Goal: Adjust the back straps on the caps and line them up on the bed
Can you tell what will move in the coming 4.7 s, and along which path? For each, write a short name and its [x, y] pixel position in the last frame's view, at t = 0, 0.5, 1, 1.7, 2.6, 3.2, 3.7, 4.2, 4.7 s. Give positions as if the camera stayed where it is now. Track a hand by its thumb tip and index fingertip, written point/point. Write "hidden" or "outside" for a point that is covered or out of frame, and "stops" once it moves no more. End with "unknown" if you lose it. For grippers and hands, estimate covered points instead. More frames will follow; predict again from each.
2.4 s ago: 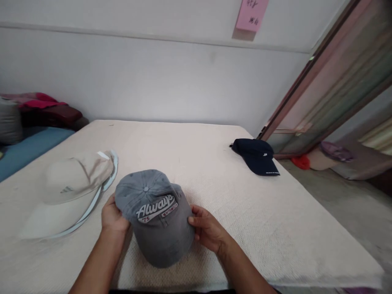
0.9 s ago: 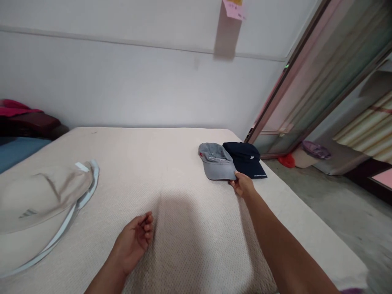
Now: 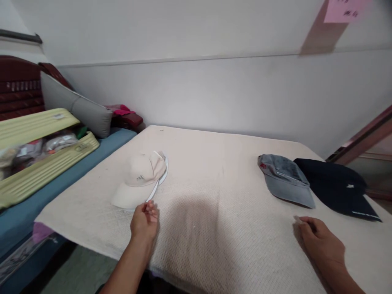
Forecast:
beige Adidas cap: [140, 178] [140, 178] [138, 178] [137, 167] [221, 202] [222, 251] [226, 277] [229, 278] [231, 274]
left hand: [150, 204]/[146, 202] [142, 201]/[140, 201] [123, 205]/[119, 206] [133, 191]/[127, 199] [212, 232]/[209, 241] [196, 202]/[211, 208] [218, 235]/[222, 238] [226, 233]/[231, 229] [227, 223]/[229, 226]
right hand: [301, 222]/[300, 221] [300, 222]/[300, 221] [301, 221]/[300, 221] [301, 222]/[300, 221] [265, 202]/[250, 199] [258, 241]/[245, 228] [263, 230]/[252, 222] [266, 215]/[256, 214] [265, 216]/[264, 221]

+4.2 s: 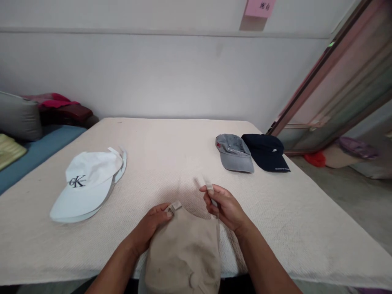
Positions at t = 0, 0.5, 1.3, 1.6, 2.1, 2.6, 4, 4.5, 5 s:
beige Adidas cap: [183, 252] [184, 246] [186, 251] [186, 253] [185, 255] [185, 258] stops
left hand: [175, 214]/[182, 208] [177, 205]/[181, 207] [182, 209]/[187, 210] [183, 210]/[185, 213] [184, 212]/[188, 217] [183, 216]/[185, 222] [186, 220]/[184, 225] [188, 219]/[186, 227] [189, 219]/[189, 217]
right hand: [209, 189]/[202, 189] [208, 189]/[208, 194] [193, 204]/[195, 212] [195, 206]/[196, 214] [196, 211]/[199, 219] [195, 214]/[199, 221] [191, 215]/[196, 219] [190, 214]/[193, 219] [186, 206]/[183, 213]

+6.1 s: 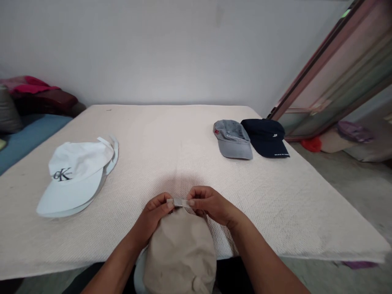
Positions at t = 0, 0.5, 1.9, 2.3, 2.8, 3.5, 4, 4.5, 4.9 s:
beige Adidas cap: [180, 251] [182, 254] [182, 258] [181, 256] [180, 260] [185, 251] [185, 251] stops
left hand: [175, 202]/[173, 210] [177, 206]/[174, 215] [182, 212]/[172, 213] [177, 215]/[175, 203] [181, 209]/[173, 215] [180, 208]/[172, 218] [182, 209]/[176, 219] [180, 210]/[176, 218] [182, 211]/[182, 215]
right hand: [189, 204]/[191, 204] [186, 207]/[188, 203] [182, 216]/[180, 207] [185, 215]/[183, 206] [181, 218]/[179, 209] [182, 217]/[180, 208] [187, 215]/[184, 209] stops

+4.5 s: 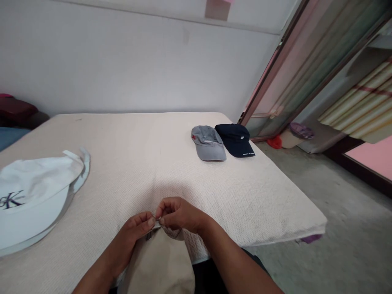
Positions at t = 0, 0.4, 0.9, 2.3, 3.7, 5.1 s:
beige Adidas cap: [160, 262] [160, 265] [160, 264] [154, 279] [175, 242] [157, 143]
left hand: [156, 219]/[153, 228] [158, 220]/[159, 224] [157, 216]/[150, 229] [154, 219]/[149, 226] [153, 217]/[158, 213] [125, 190]/[129, 187]
right hand: [162, 224]/[159, 218] [162, 226]/[158, 219] [157, 225]/[159, 217] [158, 222]/[158, 218] [182, 180]/[180, 188] [184, 159]/[183, 150]

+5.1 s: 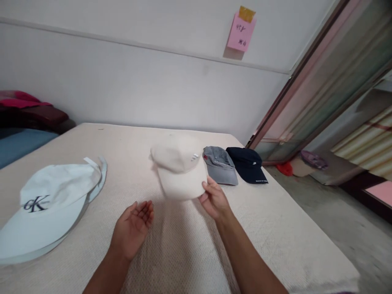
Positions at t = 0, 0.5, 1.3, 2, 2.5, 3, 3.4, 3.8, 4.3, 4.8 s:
beige Adidas cap: [180, 165] [192, 160] stops
white CK cap: [49, 205] [49, 205] [49, 205] [49, 205] [49, 204] [59, 195] [68, 188] [157, 201] [165, 256] [157, 291]
left hand: [139, 205]/[144, 203] [142, 209]/[141, 207] [98, 220]/[92, 221] [19, 264]/[16, 263] [23, 241]/outside unknown
right hand: [203, 182]/[201, 173] [203, 171]/[206, 172] [185, 208]/[188, 205] [179, 211]/[180, 209] [178, 212]/[179, 209] [178, 211]/[179, 209] [174, 210]/[174, 209] [190, 197]/[173, 195] [192, 243]/[181, 226] [205, 239]/[191, 237]

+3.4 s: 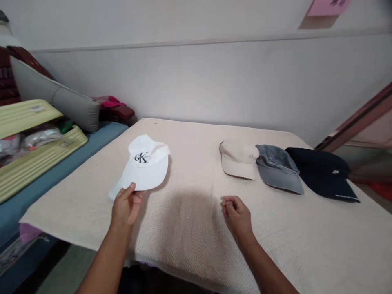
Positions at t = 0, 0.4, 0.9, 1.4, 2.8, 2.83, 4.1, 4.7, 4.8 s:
white CK cap: [146, 163] [212, 187] [223, 237] [221, 262] [236, 291] [236, 291] [236, 292] outside outside
left hand: [139, 183]/[135, 177] [196, 217]/[195, 201] [190, 204]/[199, 207] [198, 212]/[198, 215] [222, 224]/[221, 222] [222, 224]/[221, 222] [225, 227]/[224, 227] [228, 230]/[227, 231] [228, 230]/[227, 231]
right hand: [224, 200]/[222, 200] [250, 190]/[229, 185] [258, 234]/[241, 215] [275, 234]/[254, 228] [246, 227]/[248, 237] [246, 228]/[248, 238] [243, 240]/[240, 246] [240, 236]/[236, 237] [240, 234]/[234, 229]

